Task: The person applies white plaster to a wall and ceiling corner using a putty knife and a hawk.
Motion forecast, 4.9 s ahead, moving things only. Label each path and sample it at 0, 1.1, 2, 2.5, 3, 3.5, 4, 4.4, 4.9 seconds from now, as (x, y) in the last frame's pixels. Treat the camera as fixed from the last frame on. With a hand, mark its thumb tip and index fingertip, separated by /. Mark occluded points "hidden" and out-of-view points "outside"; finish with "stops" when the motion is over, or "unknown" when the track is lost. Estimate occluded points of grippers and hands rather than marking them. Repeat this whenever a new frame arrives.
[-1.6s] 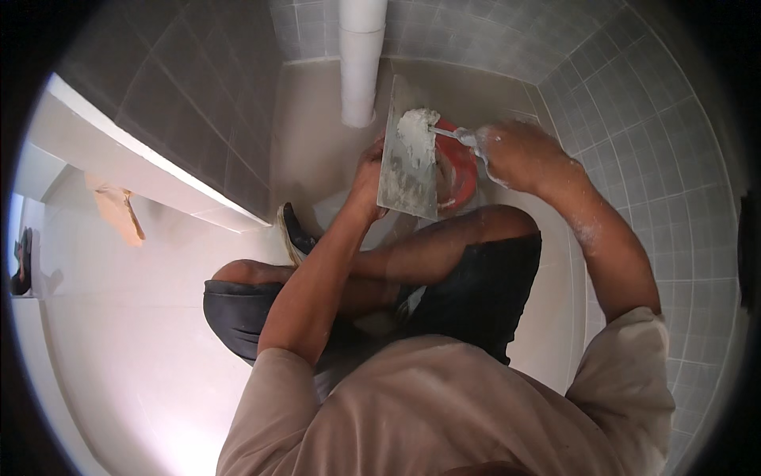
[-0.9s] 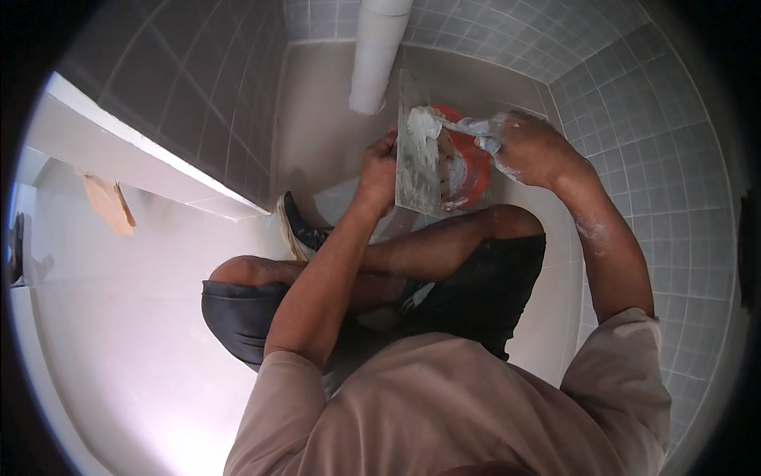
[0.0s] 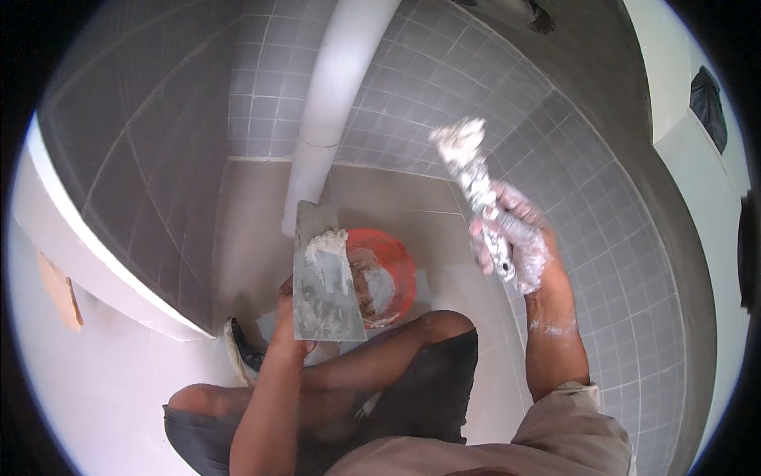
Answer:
plaster-covered putty knife: (478, 190) (532, 53) (544, 41) (545, 47) (563, 94) (510, 39) (532, 65) (454, 205) (365, 272)
left hand: (315, 279)/(322, 268) (293, 278)/(316, 269) unknown
right hand: (487, 212)/(476, 190) (537, 75)/(541, 53) (546, 47)/(552, 48) (546, 58)/(551, 58) (557, 104)/(563, 101) (500, 51)/(506, 54) (526, 77)/(534, 76) (465, 221)/(461, 211) (375, 270)/(369, 272)

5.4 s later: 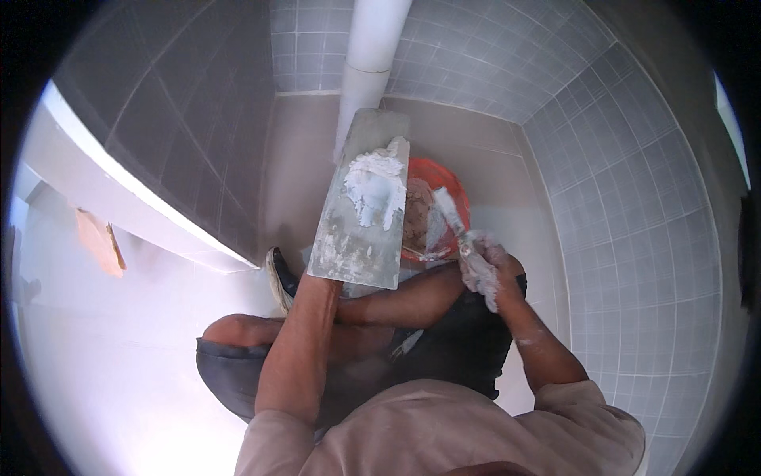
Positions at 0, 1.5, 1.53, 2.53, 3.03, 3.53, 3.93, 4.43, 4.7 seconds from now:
flat rectangular metal trowel (hawk): (366, 200) (383, 193) (385, 195) (389, 218) stops
plaster-covered putty knife: (461, 237) (485, 168) (484, 166) outside outside (621, 17) outside outside outside
left hand: (365, 199)/(379, 184) (376, 209)/(384, 193) (376, 208)/(385, 193) (386, 237)/(390, 221) (391, 241)/(394, 226) (390, 237)/(392, 219) stops
right hand: (469, 243)/(465, 242) (519, 177)/(506, 166) (520, 176)/(505, 164) (601, 0)/outside outside (621, 25)/(629, 22) outside outside outside

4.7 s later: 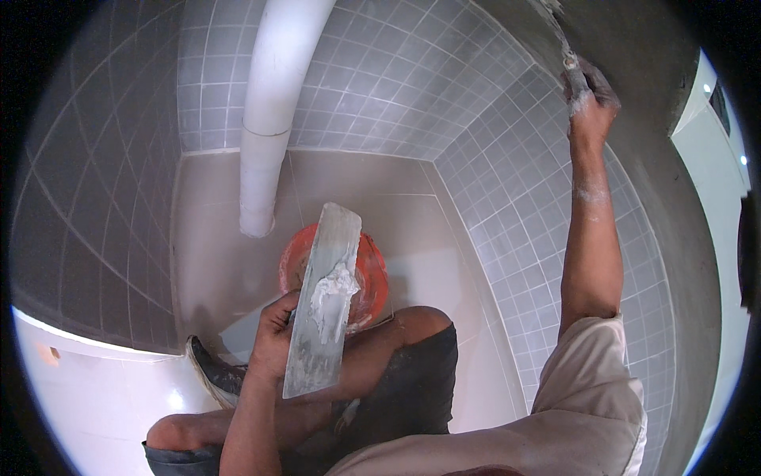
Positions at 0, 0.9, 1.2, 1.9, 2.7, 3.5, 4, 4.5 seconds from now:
flat rectangular metal trowel (hawk): (323, 300) (324, 296) (321, 296) (323, 296) (313, 290) (343, 312) stops
plaster-covered putty knife: (567, 55) (572, 62) (538, 76) (557, 64) (428, 278) (524, 117) (582, 48) (590, 61)
left hand: (323, 321)/(324, 302) (323, 316)/(325, 298) (323, 317)/(324, 295) (324, 319)/(324, 298) (301, 307)/(306, 290) (327, 318)/(339, 309) stops
right hand: (569, 64)/(572, 60) (573, 76)/(576, 73) (541, 88)/(545, 84) (555, 75)/(559, 73) (459, 281)/(453, 272) (535, 158)/(540, 136) (594, 73)/(605, 69) (597, 78)/(601, 74)

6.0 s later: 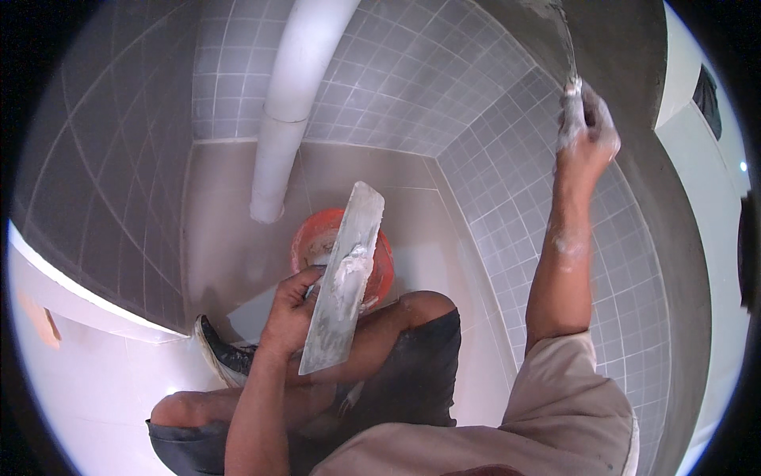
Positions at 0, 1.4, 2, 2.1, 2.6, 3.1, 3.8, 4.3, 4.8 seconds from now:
flat rectangular metal trowel (hawk): (344, 278) (323, 274) (317, 281) (317, 276) (319, 280) (279, 262) (298, 267) (297, 266) (293, 264)
plaster-covered putty knife: (572, 76) (444, 257) (378, 308) (396, 288) (380, 290) (545, 161) (593, 67) (599, 67) (609, 102)
left hand: (331, 288)/(342, 277) (316, 286)/(318, 271) (306, 282)/(316, 273) (306, 282)/(316, 272) (305, 283)/(317, 272) (271, 275)/(278, 260) (282, 272)/(293, 262) stops
right hand: (570, 91)/(575, 87) (464, 268)/(462, 246) (414, 322)/(394, 302) (421, 311)/(403, 290) (410, 303)/(394, 290) (538, 201)/(542, 174) (600, 85)/(604, 83) (604, 78)/(605, 81) (614, 120)/(618, 116)

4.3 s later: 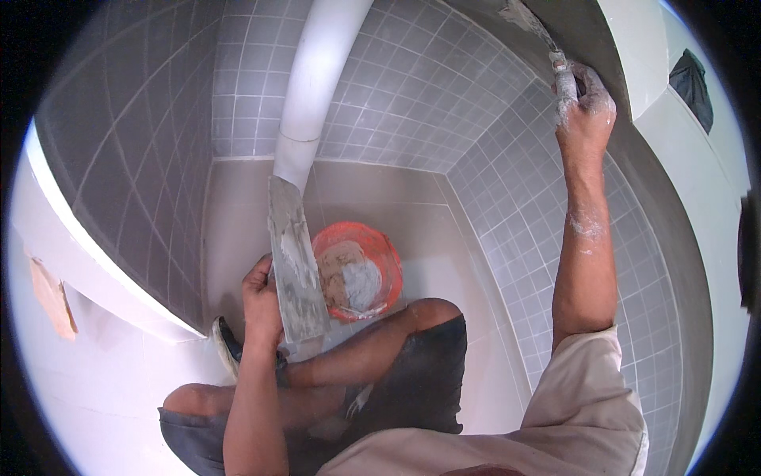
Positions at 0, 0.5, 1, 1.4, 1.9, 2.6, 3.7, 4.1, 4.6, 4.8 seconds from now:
flat rectangular metal trowel (hawk): (296, 262) (293, 259) (301, 258) (307, 262) (309, 257) (306, 256) (314, 262) stops
plaster-covered putty knife: (556, 57) (570, 89) (551, 59) (526, 72) (545, 54) (557, 63) (510, 72) (523, 64) (531, 60) (540, 57)
left hand: (282, 268)/(292, 258) (280, 265)/(290, 255) (287, 265)/(298, 258) (292, 268)/(303, 260) (291, 262)/(299, 254) (287, 260)/(298, 252) (297, 268)/(308, 259) stops
right hand: (560, 67)/(565, 70) (575, 105)/(581, 101) (552, 76)/(552, 73) (526, 96)/(537, 85) (542, 66)/(552, 64) (560, 80)/(563, 76) (502, 77)/(512, 72) (515, 71)/(525, 67) (524, 77)/(536, 69) (533, 81)/(545, 72)

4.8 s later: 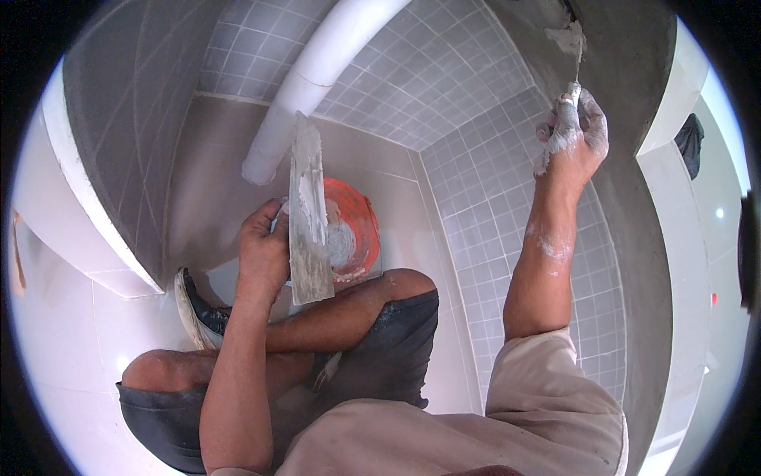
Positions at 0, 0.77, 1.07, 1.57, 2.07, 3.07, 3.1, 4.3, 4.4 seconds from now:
flat rectangular metal trowel (hawk): (309, 211) (296, 241) (252, 219) (290, 242) (289, 234) (273, 245) (274, 245) (279, 244) (288, 239)
plaster-covered putty knife: (574, 86) (354, 227) (378, 269) (349, 262) (373, 276) (318, 231) (319, 231) (353, 220) (380, 210)
left hand: (288, 214)/(299, 210) (278, 235)/(289, 229) (243, 218)/(254, 212) (269, 240)/(280, 235) (267, 230)/(275, 224) (255, 239)/(264, 240) (257, 238)/(266, 240) (280, 246)/(282, 237) (284, 240)/(288, 232)
right hand: (563, 102)/(572, 98) (362, 267)/(358, 227) (386, 287)/(380, 257) (357, 266)/(341, 264) (390, 281)/(384, 267) (331, 235)/(325, 235) (329, 237)/(323, 237) (369, 217)/(355, 212) (390, 214)/(379, 207)

